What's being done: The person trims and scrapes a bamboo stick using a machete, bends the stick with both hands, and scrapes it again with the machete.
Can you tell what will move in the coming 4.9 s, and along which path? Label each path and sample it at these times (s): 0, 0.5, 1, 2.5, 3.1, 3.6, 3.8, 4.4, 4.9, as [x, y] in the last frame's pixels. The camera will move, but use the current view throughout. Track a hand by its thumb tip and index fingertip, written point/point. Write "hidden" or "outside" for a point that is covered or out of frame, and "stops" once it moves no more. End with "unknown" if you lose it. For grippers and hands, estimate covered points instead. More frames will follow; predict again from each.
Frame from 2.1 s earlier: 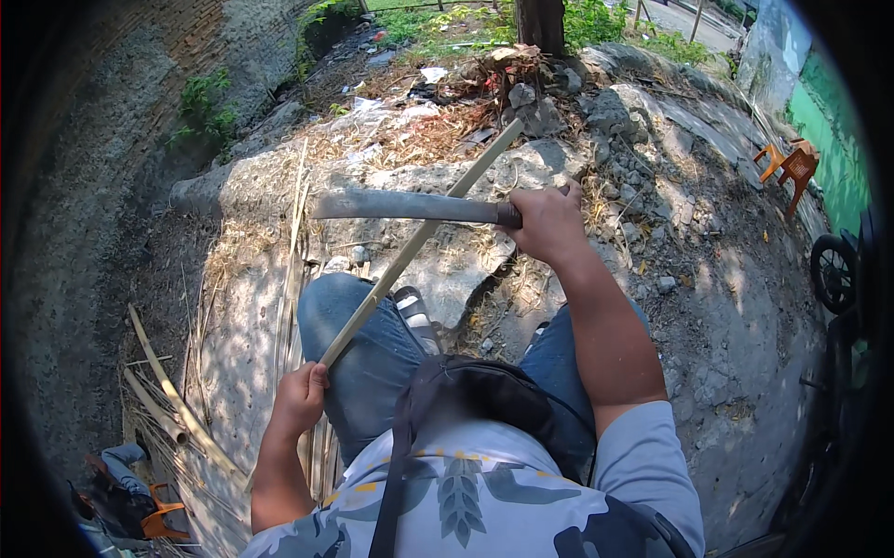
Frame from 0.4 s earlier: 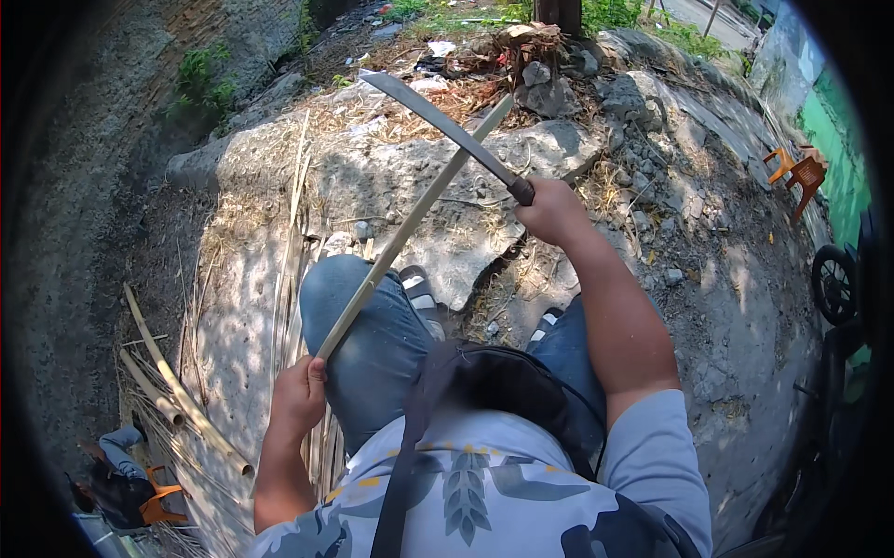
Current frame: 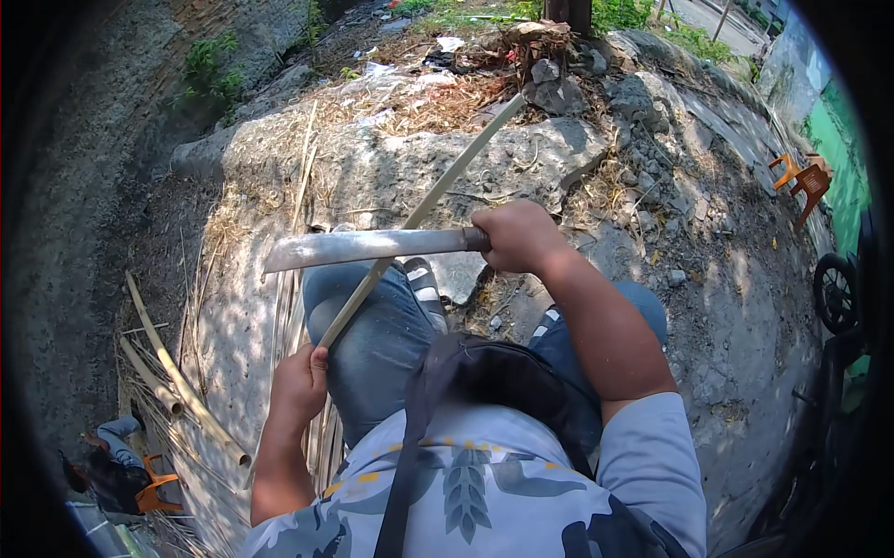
machete with dark handle: [384, 244] [393, 234] [398, 246] [384, 254] [378, 271] [441, 176] [386, 244] [376, 263] [389, 231]
right hand: [492, 247]/[489, 236] [502, 252]/[495, 243] [510, 249]/[503, 241] [495, 254]/[486, 245] [487, 267]/[481, 255] [528, 228]/[525, 222] [497, 257]/[488, 246] [483, 269]/[477, 259] [496, 257]/[489, 247]

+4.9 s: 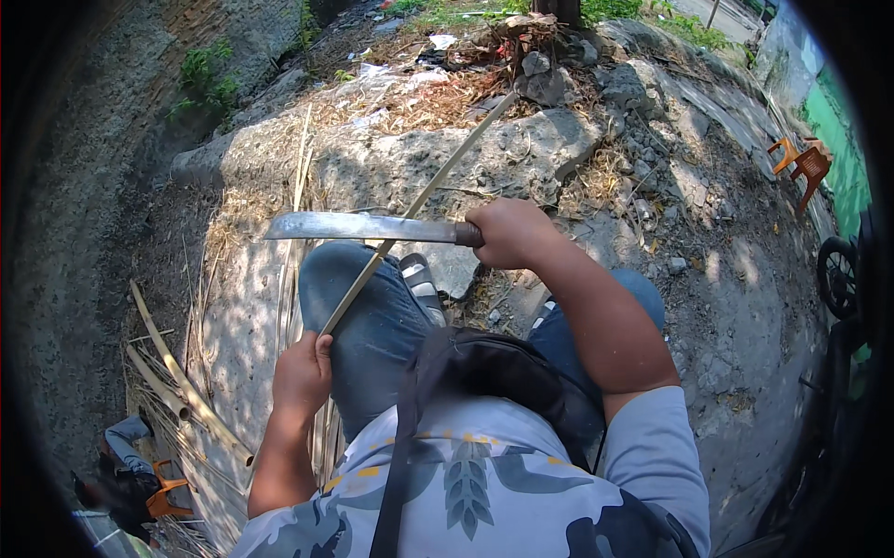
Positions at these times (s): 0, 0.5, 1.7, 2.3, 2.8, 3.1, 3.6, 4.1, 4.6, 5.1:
machete with dark handle: [381, 227] [404, 197] [426, 154] [390, 222] [390, 221] [398, 203] [376, 237] [377, 240] [414, 179] [459, 135]
right hand: [489, 248]/[482, 239] [504, 227]/[499, 219] [518, 211]/[515, 203] [500, 232]/[495, 223] [497, 237]/[492, 227] [505, 231]/[499, 222] [485, 240]/[482, 230] [485, 245]/[475, 236] [505, 221]/[504, 215] [526, 206]/[523, 199]

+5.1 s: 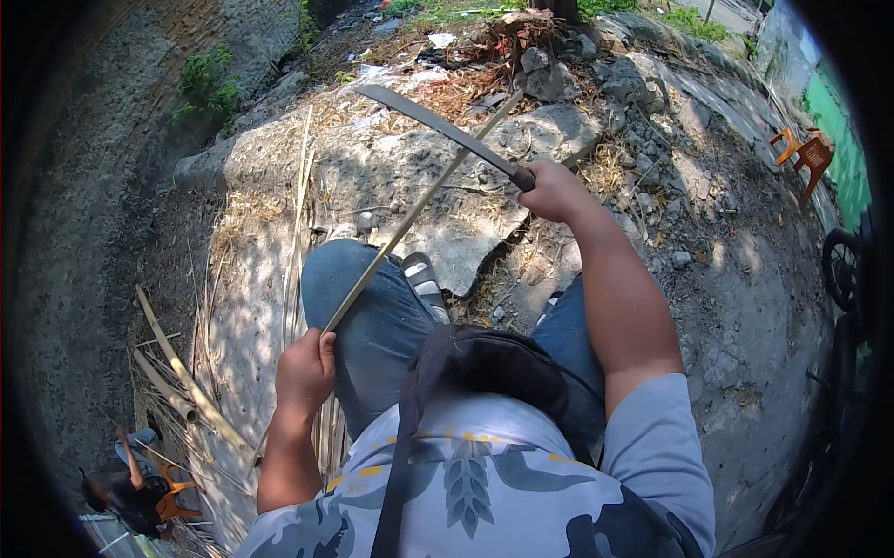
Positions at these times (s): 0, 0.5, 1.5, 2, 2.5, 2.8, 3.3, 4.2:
machete with dark handle: [453, 133] [368, 256] [388, 220] [382, 211] [367, 258] [417, 166] [376, 235] [402, 182]
long split bamboo stick: [395, 237] [394, 234] [384, 223] [384, 225] [383, 229] [386, 228] stops
right hand: [523, 201]/[520, 195] [477, 240]/[471, 232] [490, 236]/[493, 227] [491, 226]/[491, 216] [475, 249]/[468, 237] [502, 213]/[505, 203] [480, 233]/[479, 222] [496, 217]/[501, 208]

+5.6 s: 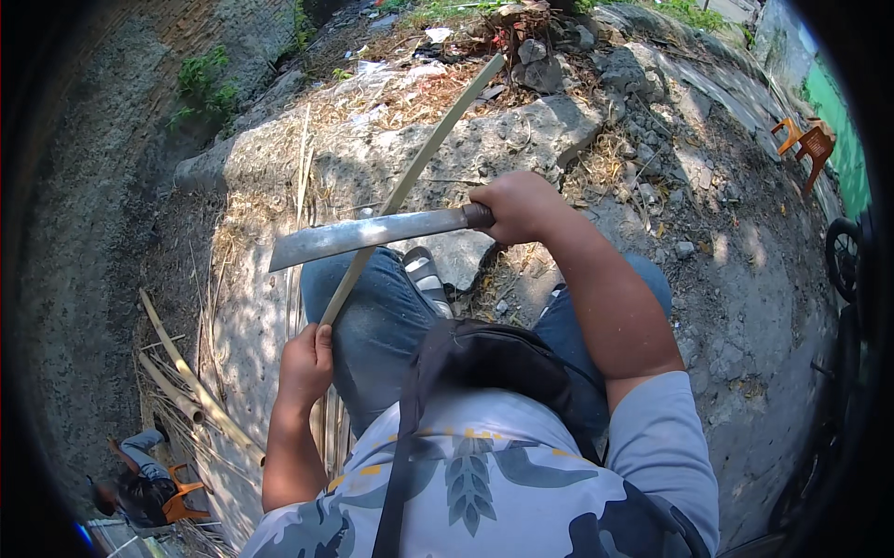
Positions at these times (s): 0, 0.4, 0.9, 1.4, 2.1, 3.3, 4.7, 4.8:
machete with dark handle: [387, 229] [387, 198] [429, 137] [375, 231] [387, 197] [387, 200] [431, 132] [451, 119]
right hand: [479, 230]/[485, 217] [484, 219]/[488, 209] [501, 196]/[511, 187] [481, 233]/[474, 222] [483, 222]/[486, 211] [480, 226]/[483, 212] [502, 203]/[506, 194] [508, 198]/[514, 191]

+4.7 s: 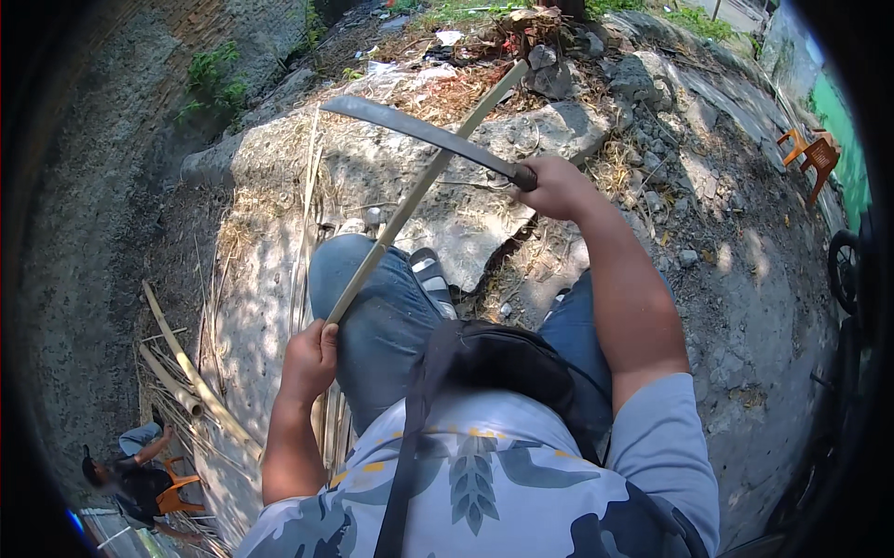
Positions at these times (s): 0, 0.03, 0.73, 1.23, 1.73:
machete with dark handle: [436, 135] [456, 123] [458, 117] [388, 249] [459, 110]
right hand: [505, 206]/[509, 198] [511, 201]/[517, 194] [517, 192]/[528, 184] [493, 234]/[486, 224] [519, 186]/[527, 180]

